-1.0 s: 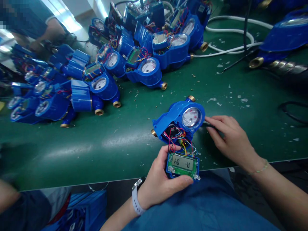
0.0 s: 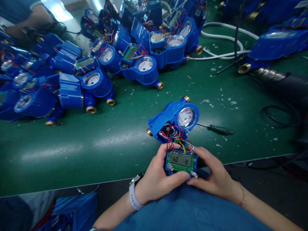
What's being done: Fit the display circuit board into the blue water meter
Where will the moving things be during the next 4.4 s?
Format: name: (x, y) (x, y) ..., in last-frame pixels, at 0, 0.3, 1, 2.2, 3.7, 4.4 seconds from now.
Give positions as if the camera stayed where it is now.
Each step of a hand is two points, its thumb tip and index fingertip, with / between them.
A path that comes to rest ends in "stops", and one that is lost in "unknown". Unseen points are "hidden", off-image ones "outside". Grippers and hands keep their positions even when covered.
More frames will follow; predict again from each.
display circuit board in blue tray: (181, 162) (183, 163) (194, 165) (193, 163) (187, 164) (189, 163)
left hand: (190, 176)/(179, 147) (190, 177)/(181, 146) (176, 150)/(184, 149) (174, 148)/(184, 147) (175, 159)/(181, 145) (178, 165)/(181, 144)
right hand: (187, 179)/(189, 146) (186, 179)/(189, 146) (209, 179)/(193, 143) (205, 178)/(195, 144) (196, 177)/(194, 148) (199, 175)/(195, 145)

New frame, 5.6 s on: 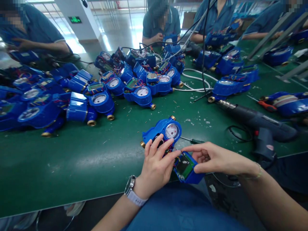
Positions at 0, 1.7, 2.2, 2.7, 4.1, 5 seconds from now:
display circuit board in blue tray: (188, 168) hidden (180, 168) (187, 172) (180, 169) (184, 167)
right hand: (190, 170)/(177, 152) (155, 163)/(151, 155) (173, 157)/(165, 152) (197, 162)/(185, 154) (182, 179)/(179, 154) (191, 179)/(183, 155)

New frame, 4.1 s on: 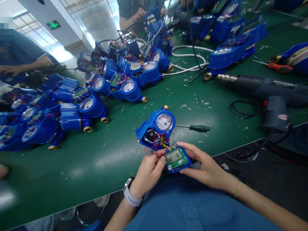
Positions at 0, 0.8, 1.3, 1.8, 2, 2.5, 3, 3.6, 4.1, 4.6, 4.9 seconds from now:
blue water meter: (157, 128) (157, 129) (157, 128) (146, 121) (147, 119) (146, 119) stops
display circuit board in blue tray: (177, 159) (180, 157) (178, 155) (154, 127) (128, 128) (132, 126) (136, 122) (134, 120) (131, 119) (141, 121) (139, 120)
left hand: (165, 156)/(167, 166) (141, 138)/(140, 128) (147, 126)/(149, 119) (131, 113)/(140, 114) (126, 114)/(138, 115) (127, 116)/(138, 117) (128, 116)/(137, 120) (125, 115)/(138, 119) (125, 115)/(137, 122) (124, 115)/(138, 116) (121, 114)/(137, 116)
right hand: (179, 169)/(174, 144) (187, 168)/(179, 144) (185, 155)/(176, 141) (157, 117)/(152, 114) (135, 122)/(135, 113) (136, 137)/(135, 114) (139, 129)/(139, 117) (138, 127)/(137, 120) (135, 127)/(138, 119) (149, 116)/(138, 104) (158, 121)/(138, 101)

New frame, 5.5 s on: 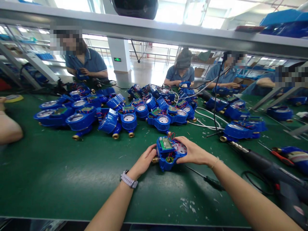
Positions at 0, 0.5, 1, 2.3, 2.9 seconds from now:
blue water meter: (171, 154) (173, 157) (173, 157) (171, 163) (173, 166)
display circuit board in blue tray: (165, 145) (166, 145) (166, 144) (169, 145) (176, 147)
left hand: (155, 149)/(158, 144) (162, 152)/(159, 141) (153, 149)/(160, 142) (156, 148)/(153, 142) (163, 149)/(155, 140)
right hand: (176, 162)/(173, 139) (175, 158)/(175, 143) (176, 147)/(173, 149) (175, 154)/(169, 156) (178, 162)/(171, 158)

